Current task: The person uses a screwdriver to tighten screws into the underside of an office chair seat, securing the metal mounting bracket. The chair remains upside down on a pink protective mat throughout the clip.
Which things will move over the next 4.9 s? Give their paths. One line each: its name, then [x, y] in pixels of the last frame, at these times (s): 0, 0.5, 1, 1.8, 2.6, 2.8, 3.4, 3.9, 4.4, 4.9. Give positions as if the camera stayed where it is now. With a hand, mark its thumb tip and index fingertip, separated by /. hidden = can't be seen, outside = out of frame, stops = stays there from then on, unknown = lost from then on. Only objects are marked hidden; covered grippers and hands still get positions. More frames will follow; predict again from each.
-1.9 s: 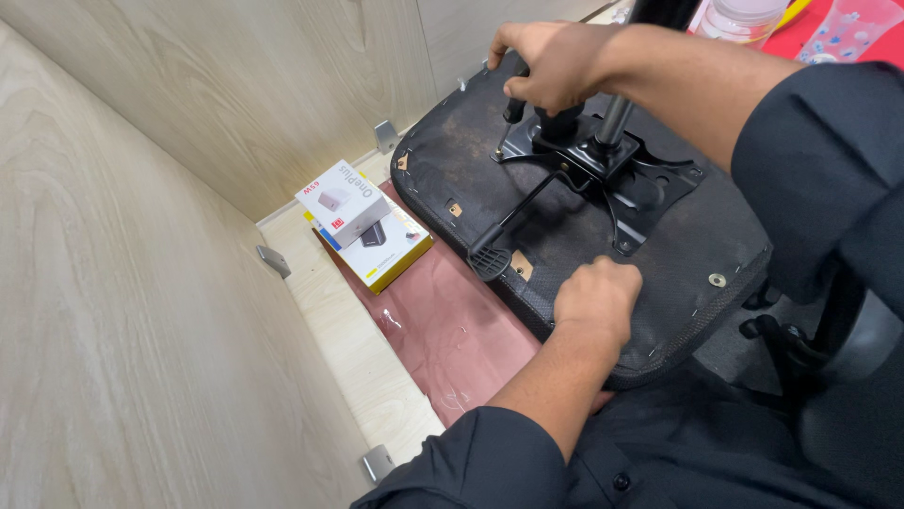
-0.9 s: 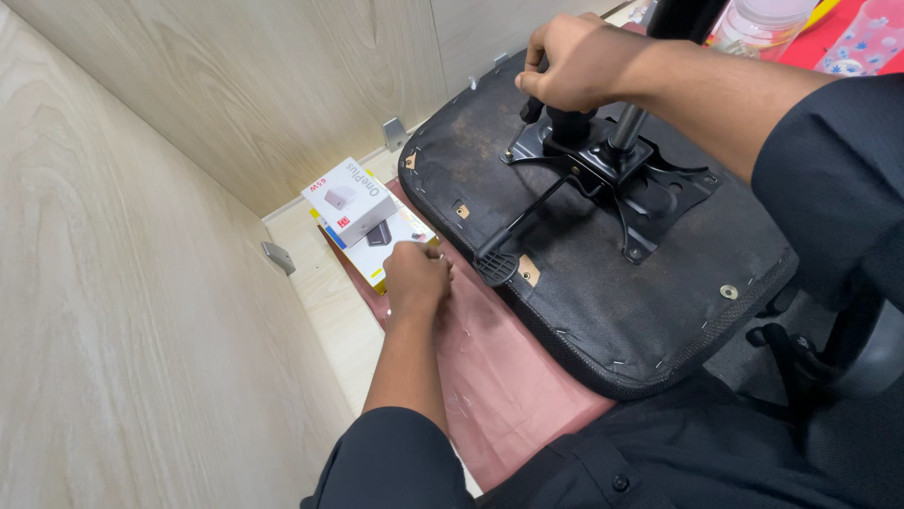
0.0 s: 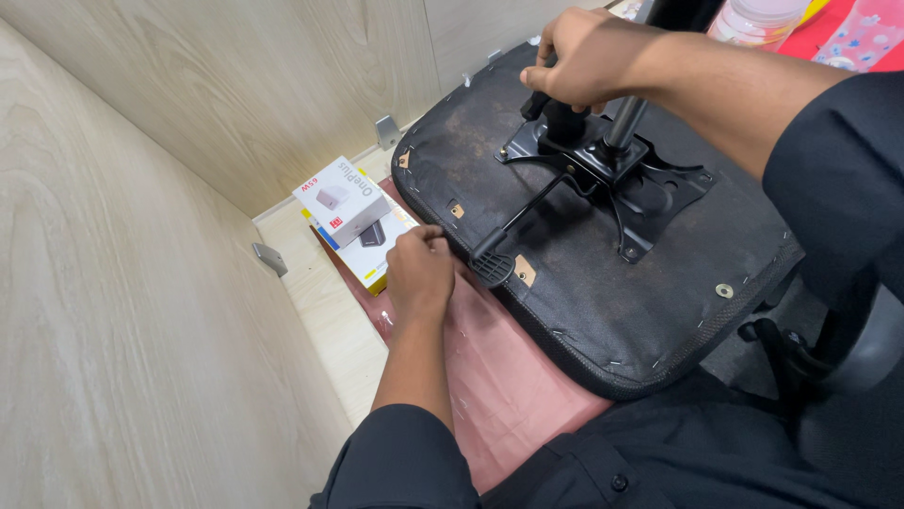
black-handled screwdriver: [533, 106] [525, 102] [522, 96] [483, 82] [499, 84] [505, 83] [516, 84] stops
left hand: [442, 242]/[439, 231] [552, 212]/[520, 254] [528, 220]/[504, 235] stops
right hand: [533, 76]/[555, 72] [525, 80]/[555, 69] [529, 63]/[534, 46] [457, 39]/[471, 27] [488, 42]/[491, 18] [493, 32]/[509, 17] [505, 32]/[528, 16] [514, 30]/[533, 13] [521, 28]/[531, 17] [520, 38]/[529, 9]

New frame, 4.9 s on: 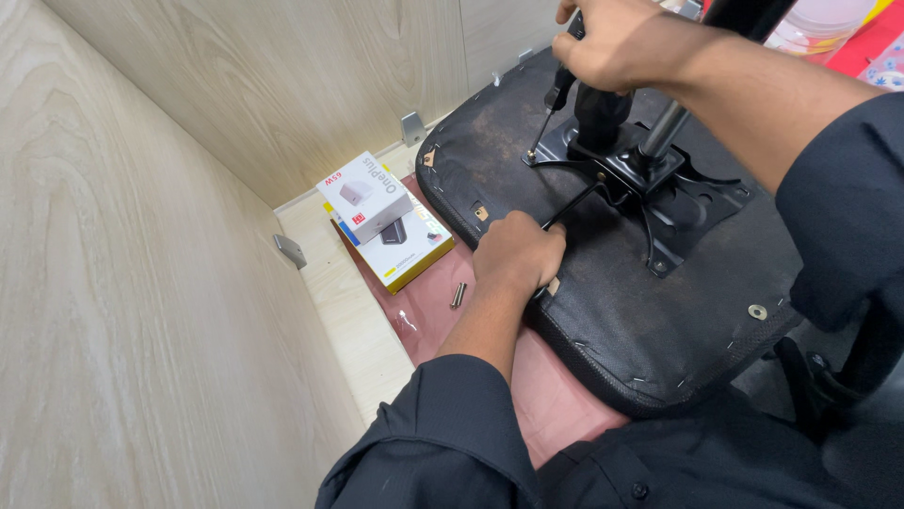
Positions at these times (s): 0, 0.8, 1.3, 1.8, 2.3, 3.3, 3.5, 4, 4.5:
right hand: [563, 44]/[573, 14] [552, 40]/[574, 35] [532, 33]/[568, 25] [543, 39]/[576, 57] [535, 44]/[569, 20] [538, 35]/[552, 29] [538, 46]/[552, 9] [538, 51]/[548, 20] [544, 39]/[558, 15]

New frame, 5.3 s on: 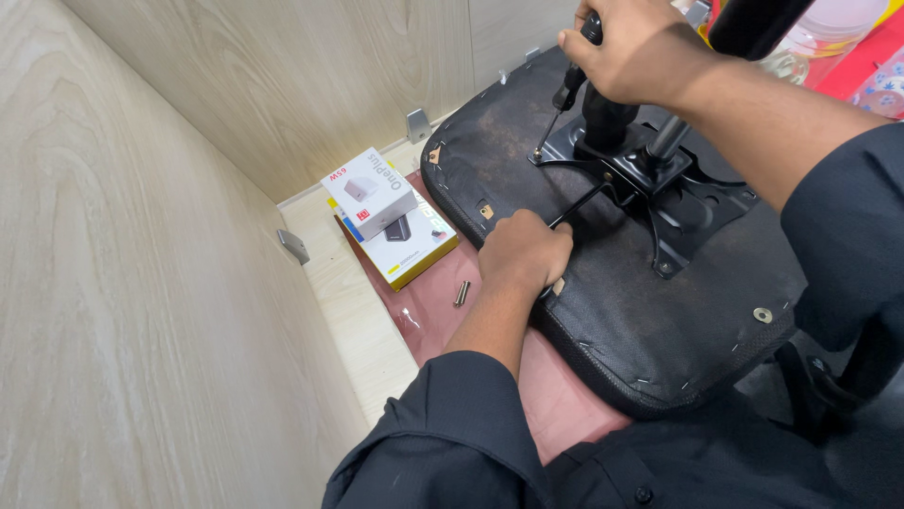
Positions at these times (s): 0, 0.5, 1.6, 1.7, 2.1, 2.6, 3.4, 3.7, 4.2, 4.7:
right hand: [566, 41]/[589, 25] [564, 25]/[588, 35] [567, 40]/[594, 40] [563, 39]/[591, 36] [578, 60]/[584, 34] [573, 55]/[597, 50] [557, 43]/[587, 16] [564, 38]/[593, 21] [577, 28]/[594, 23] [582, 33]/[590, 23]

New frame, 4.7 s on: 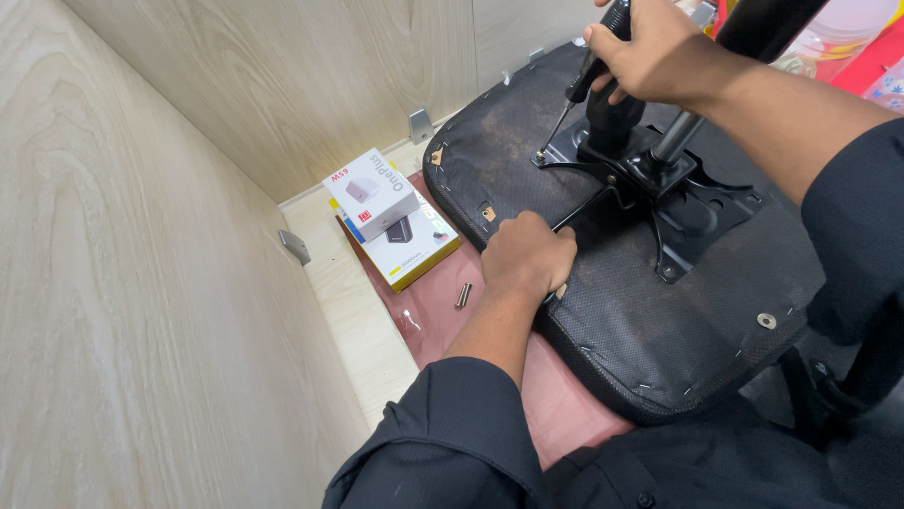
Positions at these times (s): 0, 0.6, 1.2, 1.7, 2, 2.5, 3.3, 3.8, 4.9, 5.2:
black-handled screwdriver: [581, 85] [544, 94] [563, 94] [539, 106] [520, 142] [514, 174] [493, 182] [495, 187] [500, 193] [501, 192]
left hand: [565, 233]/[542, 243] [567, 231]/[540, 242] [567, 230]/[545, 247] [572, 227]/[506, 189] [569, 212]/[491, 175] [532, 197]/[501, 214] [524, 209]/[497, 234] stops
right hand: [587, 31]/[595, 21] [535, 58]/[530, 20] [565, 60]/[573, 37] [540, 40]/[571, 27] [510, 68]/[539, 87] [516, 88]/[539, 122] [534, 155]/[539, 143] [532, 150]/[550, 148] [535, 151]/[559, 151] [538, 153]/[556, 153]

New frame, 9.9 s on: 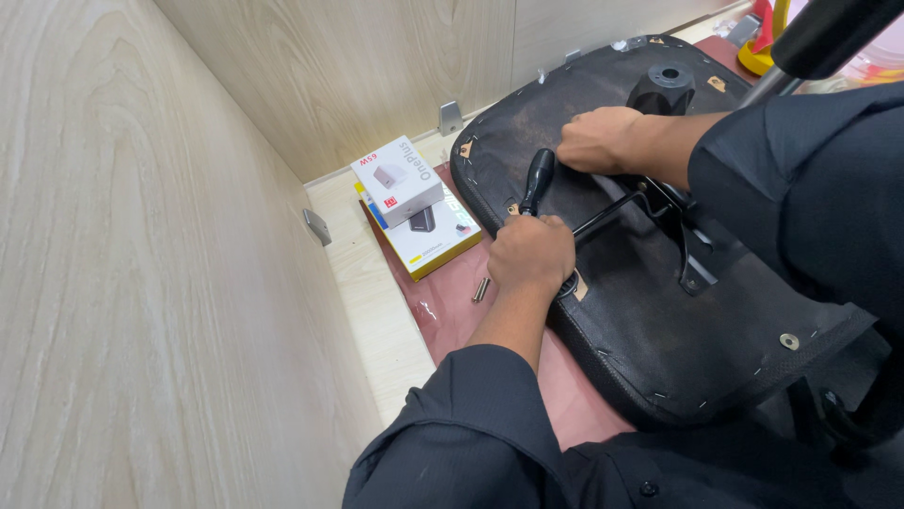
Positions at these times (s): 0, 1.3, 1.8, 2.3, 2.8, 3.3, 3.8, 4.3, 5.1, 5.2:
right hand: [580, 159]/[591, 159] [573, 161]/[570, 151] [564, 156]/[589, 153] [564, 151]/[591, 153] [568, 153]/[591, 152] [565, 150]/[576, 150] [573, 154]/[569, 152] [565, 152]/[581, 151] stops

